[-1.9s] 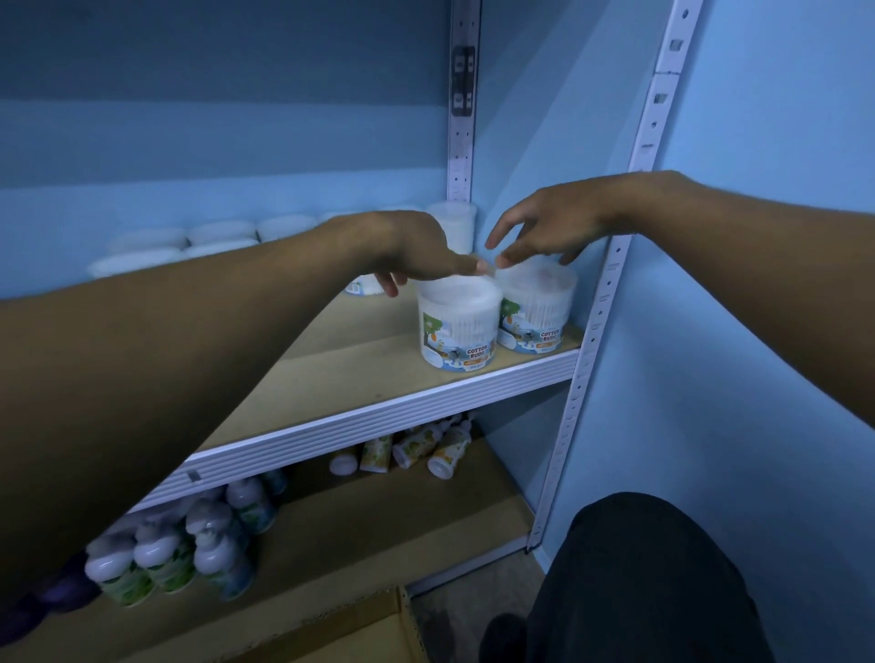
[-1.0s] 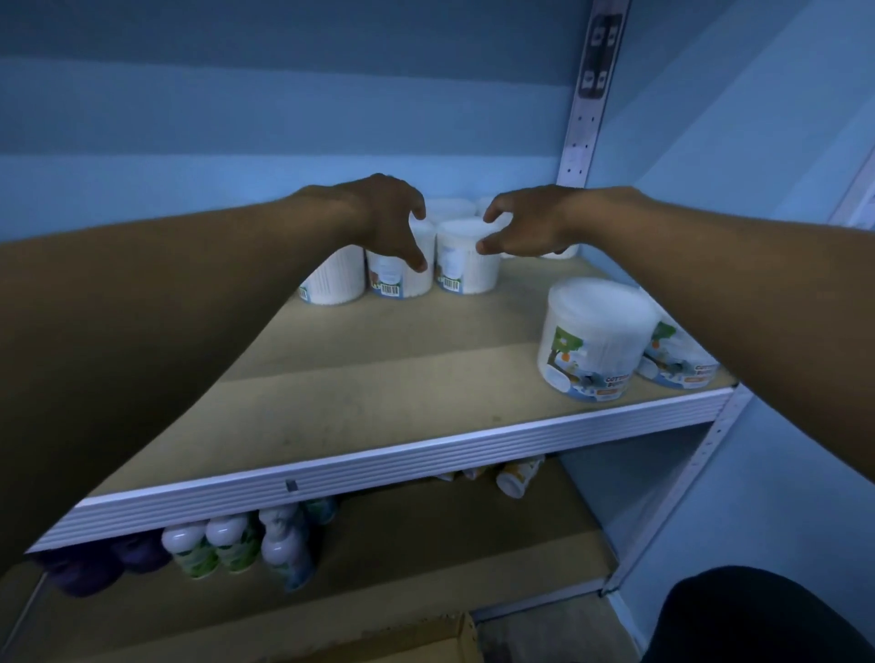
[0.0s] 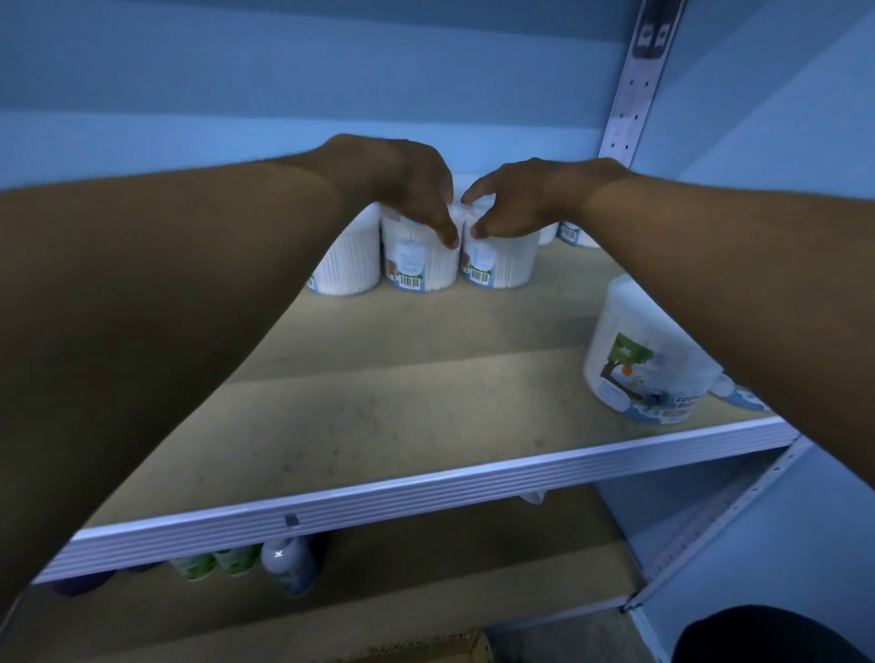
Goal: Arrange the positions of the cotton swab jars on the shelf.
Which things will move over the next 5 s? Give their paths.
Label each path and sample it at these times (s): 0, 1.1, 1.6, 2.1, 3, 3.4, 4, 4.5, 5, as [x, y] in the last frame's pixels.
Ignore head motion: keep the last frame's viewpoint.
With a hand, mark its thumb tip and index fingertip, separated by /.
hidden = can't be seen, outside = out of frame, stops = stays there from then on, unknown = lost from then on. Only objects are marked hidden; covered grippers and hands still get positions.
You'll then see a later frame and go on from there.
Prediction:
clear cotton swab jar: [499, 250] [507, 295] [511, 345] [511, 349] [540, 376] [539, 375] [539, 372] [533, 371] [532, 370]
clear cotton swab jar: [421, 250] [408, 299] [395, 348] [396, 352] [403, 364] [403, 373] stops
left hand: [464, 238]/[449, 200] [455, 288]/[445, 235] [453, 341]/[432, 273] [438, 326]/[429, 276] [462, 333]/[445, 252] [468, 344]/[441, 289] [461, 358]/[443, 290] [477, 359]/[436, 271] [449, 374]/[431, 285]
right hand: [471, 225]/[462, 192] [478, 264]/[459, 221] [489, 323]/[449, 263] [472, 326]/[447, 271] [495, 350]/[495, 280] [506, 367]/[492, 303] [496, 355]/[493, 289] [508, 364]/[477, 282] [496, 364]/[480, 295]

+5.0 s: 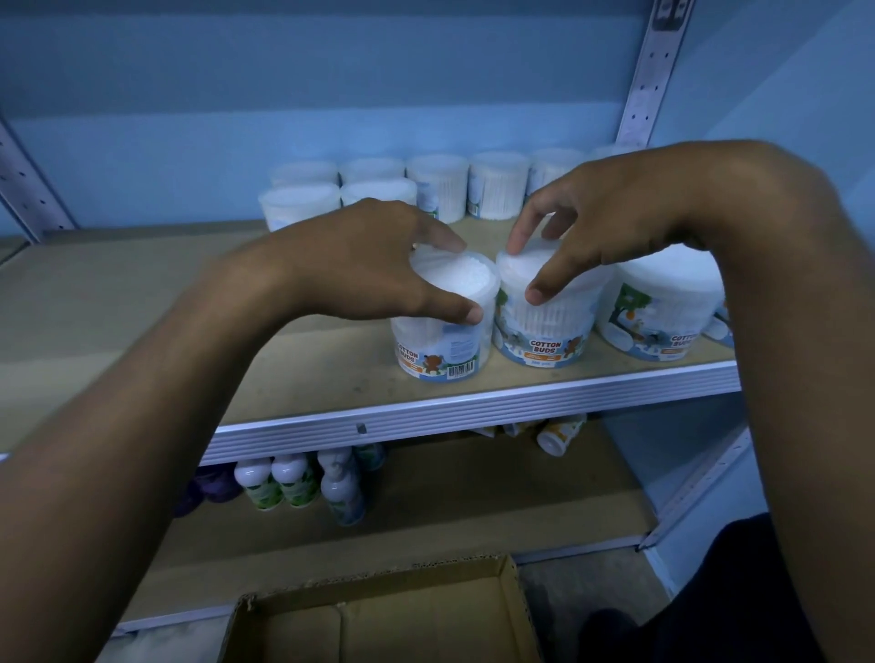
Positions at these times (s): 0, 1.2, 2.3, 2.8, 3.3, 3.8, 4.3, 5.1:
clear cotton swab jar: [547, 308] [554, 307] [529, 330] stops
clear cotton swab jar: [443, 317] [452, 317] [465, 321] stops
clear cotton swab jar: [377, 193] [377, 193] [377, 193] [377, 193] [363, 213] [364, 217] [354, 228] [308, 289]
clear cotton swab jar: [299, 206] [299, 206] [299, 206] [299, 206] [281, 216] [287, 221] [269, 233] [197, 294]
left hand: [483, 308]/[466, 246] [500, 299]/[468, 240] [372, 243]/[353, 204] [317, 218]/[312, 164] [321, 213]/[311, 162] [321, 225]/[318, 181] [312, 240]/[309, 197] [281, 290]/[271, 236]
right hand: [518, 303]/[506, 253] [536, 309]/[508, 260] [461, 230]/[447, 204] [395, 206]/[393, 162] [343, 201]/[355, 154] [345, 211]/[349, 175] [337, 223]/[341, 185] [297, 271]/[295, 226]

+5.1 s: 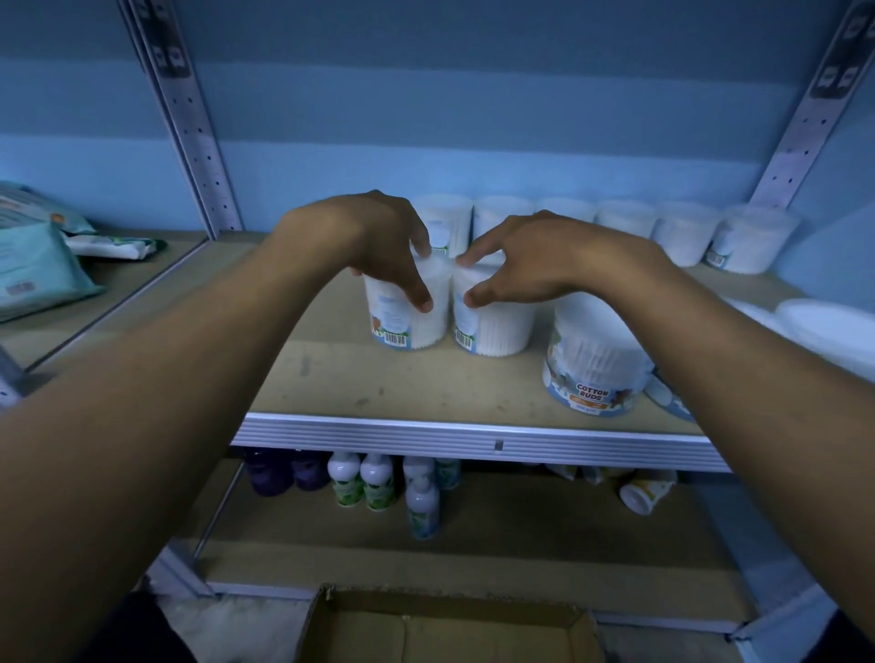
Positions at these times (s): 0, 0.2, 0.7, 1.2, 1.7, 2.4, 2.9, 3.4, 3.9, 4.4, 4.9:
clear cotton swab jar: [492, 312] [490, 328] [488, 346] [487, 343] [487, 343] [490, 343] [492, 346] stops
clear cotton swab jar: [407, 303] [402, 316] [395, 332] [393, 332] [393, 332] [393, 338] stops
left hand: [442, 307]/[428, 258] [434, 316]/[422, 263] [430, 334]/[414, 274] [431, 324]/[412, 269] [424, 331]/[445, 273] [416, 340]/[432, 279] [436, 331]/[425, 278] [416, 341]/[426, 279] [434, 334]/[424, 276] [420, 340]/[419, 282] [428, 336]/[419, 283]
right hand: [461, 292]/[456, 252] [457, 313]/[447, 270] [460, 336]/[441, 282] [452, 317]/[445, 272] [450, 329]/[449, 293] [457, 323]/[481, 284] [477, 341]/[465, 302] [461, 333]/[476, 287] [484, 344]/[465, 302] [477, 348]/[467, 302] [490, 348]/[465, 304]

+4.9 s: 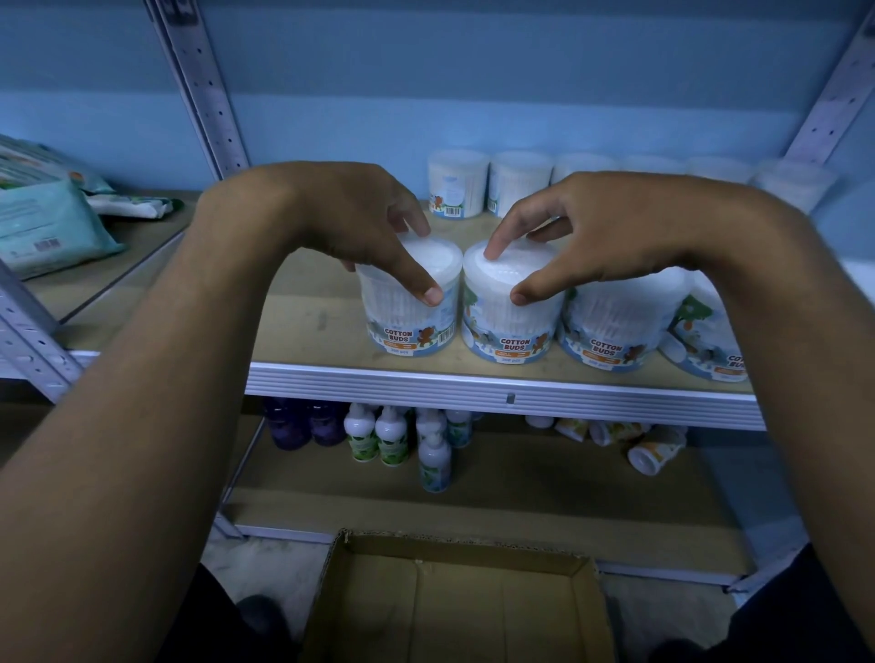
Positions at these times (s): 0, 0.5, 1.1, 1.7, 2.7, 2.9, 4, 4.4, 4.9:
clear cotton swab jar: [711, 332] [711, 332] [711, 332] [796, 321] [721, 314] stops
clear cotton swab jar: [719, 170] [719, 170] [719, 170] [719, 170] [719, 170] [719, 170] [719, 170] [709, 193] [706, 197]
left hand: [444, 288]/[435, 238] [465, 274]/[452, 205] [677, 276]/[651, 218] [693, 306]/[652, 251] [698, 236]/[655, 213] [703, 223]/[668, 206] [724, 176]/[718, 135] [750, 182]/[737, 144] [746, 187]/[737, 155]
right hand: [506, 299]/[482, 257] [527, 275]/[504, 221] [719, 299]/[697, 235] [727, 321]/[703, 260] [833, 234]/[820, 193] [855, 227]/[830, 192] [800, 169]/[802, 131] [764, 180]/[774, 135] [770, 183]/[768, 150]

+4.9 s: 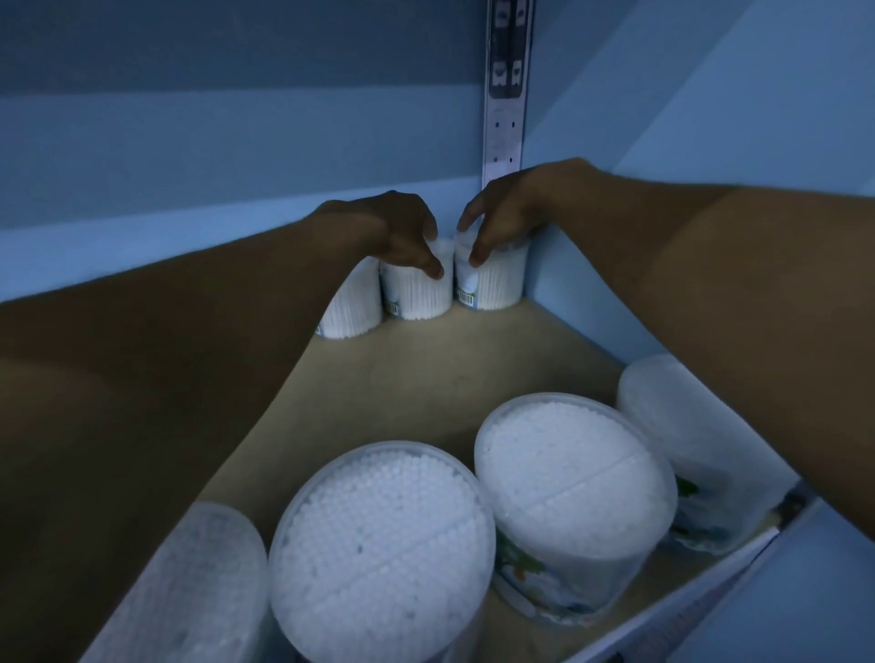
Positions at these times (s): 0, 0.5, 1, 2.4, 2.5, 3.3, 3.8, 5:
clear cotton swab jar: [491, 271] [512, 292] [530, 318] [533, 332] stops
clear cotton swab jar: [417, 283] [426, 295] [428, 317] [427, 347] stops
left hand: [447, 269]/[433, 230] [455, 279]/[448, 240] [449, 307]/[451, 261] [481, 347]/[419, 307] [488, 338]/[418, 289] [484, 338]/[416, 305] [472, 340]/[438, 279] [487, 341]/[430, 291]
right hand: [469, 259]/[461, 219] [488, 279]/[470, 236] [502, 315]/[474, 269] [518, 330]/[494, 275] [522, 327]/[487, 265] [534, 323]/[488, 272] [512, 322]/[483, 266] [516, 326]/[477, 278]

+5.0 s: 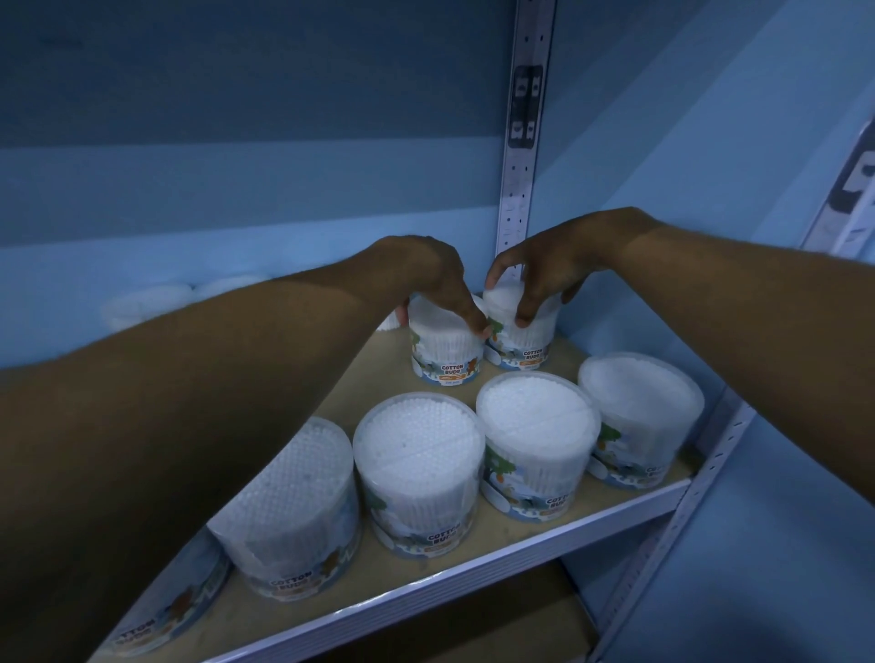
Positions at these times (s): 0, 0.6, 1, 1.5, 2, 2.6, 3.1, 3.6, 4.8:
clear cotton swab jar: [521, 327] [519, 327] [521, 327] [533, 333] [549, 339] [561, 341] [562, 343] [562, 344] [555, 350]
clear cotton swab jar: [447, 340] [446, 341] [446, 342] [454, 349] [466, 356] [472, 358] [473, 358] [473, 357] [494, 366]
left hand: [491, 336]/[452, 297] [479, 342]/[454, 296] [486, 338]/[451, 303] [503, 348]/[457, 311] [524, 355]/[473, 316] [535, 360]/[481, 325] [540, 368]/[483, 329] [541, 371]/[481, 331] [353, 314]/[341, 264]
right hand: [515, 327]/[488, 289] [512, 322]/[484, 284] [515, 323]/[486, 291] [529, 333]/[495, 299] [552, 348]/[508, 309] [564, 356]/[519, 314] [568, 362]/[524, 318] [571, 362]/[525, 320] [389, 311]/[386, 277]

